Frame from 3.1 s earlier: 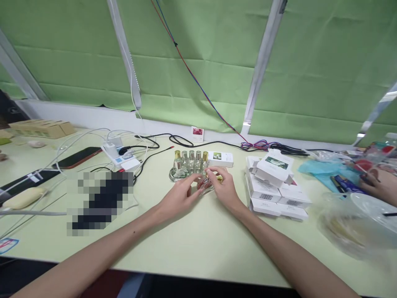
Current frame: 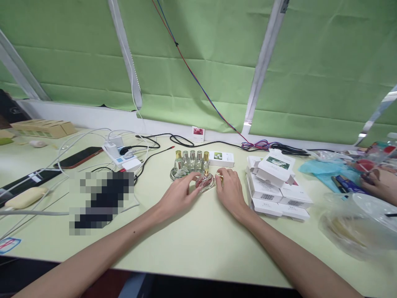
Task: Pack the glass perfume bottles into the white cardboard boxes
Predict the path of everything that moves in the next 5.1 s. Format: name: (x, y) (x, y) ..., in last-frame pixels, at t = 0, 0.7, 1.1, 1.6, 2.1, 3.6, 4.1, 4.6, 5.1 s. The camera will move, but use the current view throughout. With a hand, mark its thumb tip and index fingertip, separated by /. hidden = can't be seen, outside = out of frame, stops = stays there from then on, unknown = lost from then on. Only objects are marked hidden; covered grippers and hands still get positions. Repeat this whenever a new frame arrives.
gold bottle cap: hidden (220, 175) (223, 168) (214, 168) (209, 170) stops
right hand: (218, 176)/(215, 174) (220, 178)/(215, 173) (220, 170)/(218, 164) (216, 170)/(214, 163) (212, 172)/(206, 165) (209, 175)/(203, 167) (209, 175)/(204, 164) (209, 175)/(203, 168) (208, 176)/(206, 164)

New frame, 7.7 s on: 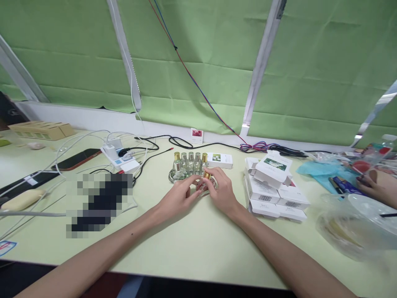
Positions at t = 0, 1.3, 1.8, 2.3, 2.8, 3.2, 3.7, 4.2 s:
gold bottle cap: (207, 175) (207, 174) (207, 174) (207, 175) (206, 174) (205, 172) (210, 168) (206, 169)
left hand: (203, 190)/(205, 184) (201, 190)/(204, 183) (201, 190)/(204, 184) (201, 189)/(204, 183) (204, 191)/(204, 182) (195, 179)/(193, 174) (179, 165)/(177, 167) (188, 171)/(186, 171)
right hand: (206, 178)/(201, 170) (207, 178)/(200, 171) (206, 177)/(201, 172) (203, 177)/(203, 171) (205, 178)/(205, 169) (205, 180)/(207, 168) (211, 175)/(211, 169) (208, 178)/(207, 170)

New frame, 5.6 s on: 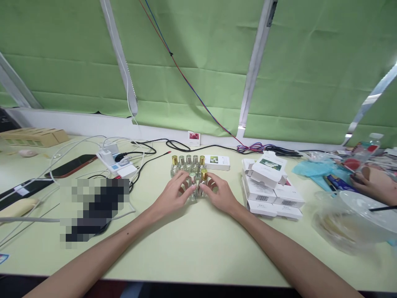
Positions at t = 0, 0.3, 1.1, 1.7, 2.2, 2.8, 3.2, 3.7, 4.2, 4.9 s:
round pinkish glass perfume bottle: (202, 187) (202, 188) (195, 185) (187, 182) (181, 183) stops
gold bottle cap: (204, 176) (202, 177) (195, 174) (187, 172) (180, 173) stops
round greenish glass perfume bottle: (190, 189) (191, 189) (186, 183) (179, 181) (173, 182) stops
left hand: (196, 185)/(194, 184) (196, 184)/(195, 182) (194, 190)/(190, 167) (187, 189)/(185, 165) (186, 190)/(181, 165) (185, 184)/(180, 164) (181, 176)/(182, 179) (199, 198)/(194, 206) (201, 201)/(196, 210) (202, 201)/(195, 211)
right hand: (201, 185)/(200, 177) (200, 186)/(197, 179) (199, 190)/(198, 174) (193, 200)/(192, 177) (190, 205)/(187, 179) (187, 208)/(186, 179) (189, 201)/(188, 180) (212, 179)/(209, 171) (220, 168)/(219, 173) (249, 163)/(243, 175)

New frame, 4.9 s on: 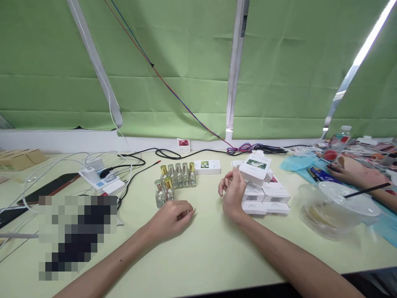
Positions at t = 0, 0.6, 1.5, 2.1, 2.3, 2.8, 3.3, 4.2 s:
white cardboard box with green flower picture: (255, 170) (256, 170) (221, 169) (208, 174) (203, 176) (204, 175) (204, 174) (199, 195)
left hand: (193, 210)/(188, 221) (193, 212)/(186, 223) (192, 211)/(189, 220) (186, 202)/(190, 200) (186, 202)/(189, 200) (187, 203)/(189, 200) (187, 203)/(189, 200) (187, 204)/(191, 202)
right hand: (234, 167)/(230, 179) (242, 165)/(237, 174) (207, 185)/(202, 196) (201, 186)/(202, 202) (202, 187)/(203, 203) (205, 187)/(208, 201) (206, 187)/(211, 205) (214, 183)/(213, 197)

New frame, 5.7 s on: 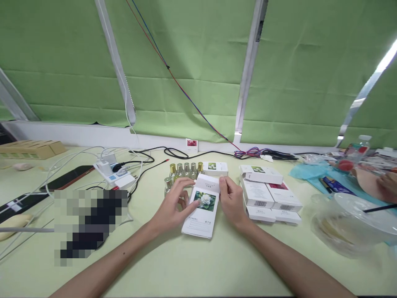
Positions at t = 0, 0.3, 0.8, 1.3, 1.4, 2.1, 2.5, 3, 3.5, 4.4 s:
round greenish glass perfume bottle: (168, 190) (168, 190) (168, 190) (168, 190) (168, 190) (170, 190) (173, 195) (174, 198) (175, 198) (177, 202)
white cardboard box with green flower picture: (202, 208) (200, 214) (196, 222) (194, 214) (195, 210) stops
left hand: (198, 200)/(197, 186) (198, 198)/(197, 193) (197, 200)/(196, 195) (177, 182)/(178, 179) (172, 181)/(174, 176) (172, 188)/(172, 177) (175, 182)/(171, 178) (174, 181)/(170, 178) (174, 181)/(169, 179) (179, 184)/(176, 182)
right hand: (221, 178)/(223, 193) (213, 186)/(216, 199) (202, 199)/(212, 206) (206, 196)/(209, 200) (208, 193)/(209, 194) (215, 186)/(212, 184) (215, 186)/(212, 185) (215, 186)/(212, 186) (216, 186)/(212, 187) (211, 188)/(208, 183)

